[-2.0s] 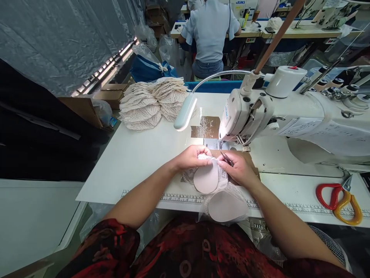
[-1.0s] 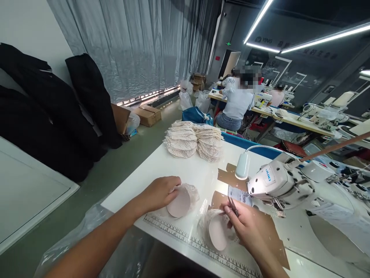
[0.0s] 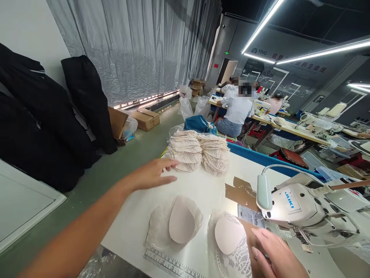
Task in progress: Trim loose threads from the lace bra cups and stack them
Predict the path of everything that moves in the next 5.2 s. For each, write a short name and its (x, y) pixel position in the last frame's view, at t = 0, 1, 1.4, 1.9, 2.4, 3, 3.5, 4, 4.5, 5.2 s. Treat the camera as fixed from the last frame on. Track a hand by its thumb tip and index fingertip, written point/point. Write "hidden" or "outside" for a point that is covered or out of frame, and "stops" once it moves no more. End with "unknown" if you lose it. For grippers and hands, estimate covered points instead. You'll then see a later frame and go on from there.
pile of lace bra cups: (198, 152) (194, 153) (195, 156) (194, 157) (196, 152) (192, 167) (190, 177) (200, 197) (213, 202) (215, 208)
left hand: (177, 176)/(179, 164) (193, 137)/(190, 131) (196, 140)/(194, 132) (191, 140)/(194, 136) (193, 137)/(194, 130) (195, 144)/(191, 142) (193, 157)/(193, 149) (208, 184)/(205, 168) (220, 210)/(211, 178) (216, 214)/(202, 180)
right hand: (251, 246)/(245, 226) (211, 149)/(209, 136) (208, 151)/(206, 137) (207, 149)/(205, 140) (217, 149)/(215, 137) (219, 151)/(221, 152) (215, 159)/(215, 153) (228, 178)/(227, 169) (244, 213)/(245, 192) (242, 208)/(244, 187)

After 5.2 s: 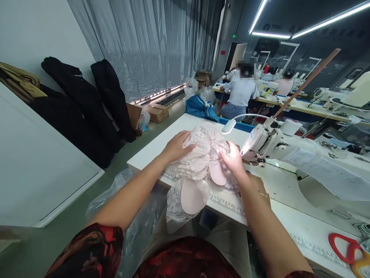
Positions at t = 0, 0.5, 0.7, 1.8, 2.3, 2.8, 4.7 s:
pale pink lace bra cup: (191, 196) (191, 196) (191, 196) (191, 196) (199, 204) (198, 212) (218, 210)
pale pink lace bra cup: (219, 174) (219, 174) (219, 174) (221, 175) (224, 189) (231, 193) (237, 177)
pile of lace bra cups: (201, 152) (194, 152) (193, 151) (197, 149) stops
left hand: (196, 145)/(190, 132) (188, 147)/(186, 136) (187, 149)/(186, 138) (176, 168)/(168, 161) (188, 200)/(184, 201) (194, 199)/(193, 188) (237, 183)/(235, 188)
right hand: (221, 152)/(227, 142) (221, 144)/(219, 143) (213, 133)/(211, 130) (217, 170)/(220, 159) (227, 182)/(233, 185) (238, 185)/(236, 177) unknown

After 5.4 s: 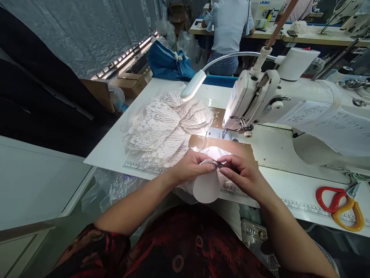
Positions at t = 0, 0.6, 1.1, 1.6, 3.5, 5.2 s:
pale pink lace bra cup: (206, 186) (214, 187) (228, 184) (226, 184) (216, 186) (193, 194)
pale pink lace bra cup: (219, 154) (219, 154) (219, 154) (219, 154) (219, 154) (212, 161)
metal thread snips: (220, 164) (222, 165) (237, 158) (237, 159) (233, 159) (223, 160)
left hand: (218, 168)/(219, 170) (227, 171)/(224, 172) (227, 160)/(224, 166) (216, 167)/(210, 169) (223, 166)/(218, 168) (196, 183)/(198, 180)
right hand: (221, 170)/(216, 163) (228, 169)/(223, 168) (230, 163)/(228, 166) (231, 163)/(228, 166) (224, 171)/(227, 162) (213, 163)/(214, 157)

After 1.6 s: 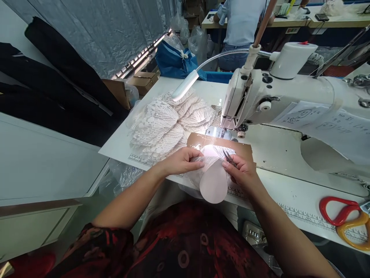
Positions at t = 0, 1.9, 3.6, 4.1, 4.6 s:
pale pink lace bra cup: (213, 182) (210, 182) (188, 188) (163, 189) (98, 160)
pale pink lace bra cup: (216, 151) (216, 151) (207, 159) (210, 158) (167, 143)
metal thread snips: (230, 159) (228, 159) (216, 159) (207, 147) (164, 122)
left hand: (206, 166)/(203, 167) (215, 165)/(212, 166) (189, 179)/(192, 177) (159, 189)/(167, 184) (96, 158)/(90, 156)
right hand: (222, 163)/(222, 166) (217, 170)/(223, 162) (205, 161)/(209, 156) (207, 151)/(200, 143) (157, 128)/(158, 123)

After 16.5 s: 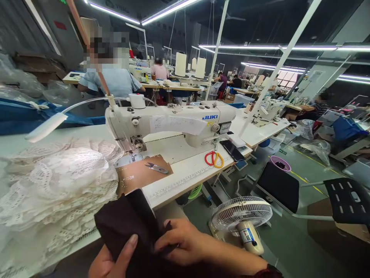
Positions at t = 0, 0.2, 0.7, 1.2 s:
dark maroon cloth: (124, 229) (124, 238) (113, 271) (136, 225)
black smartphone: (143, 210) (136, 213) (139, 240) (196, 190)
right hand: (165, 253)/(159, 249) (161, 256)/(151, 256) (147, 258)/(139, 245) (199, 199)/(198, 186)

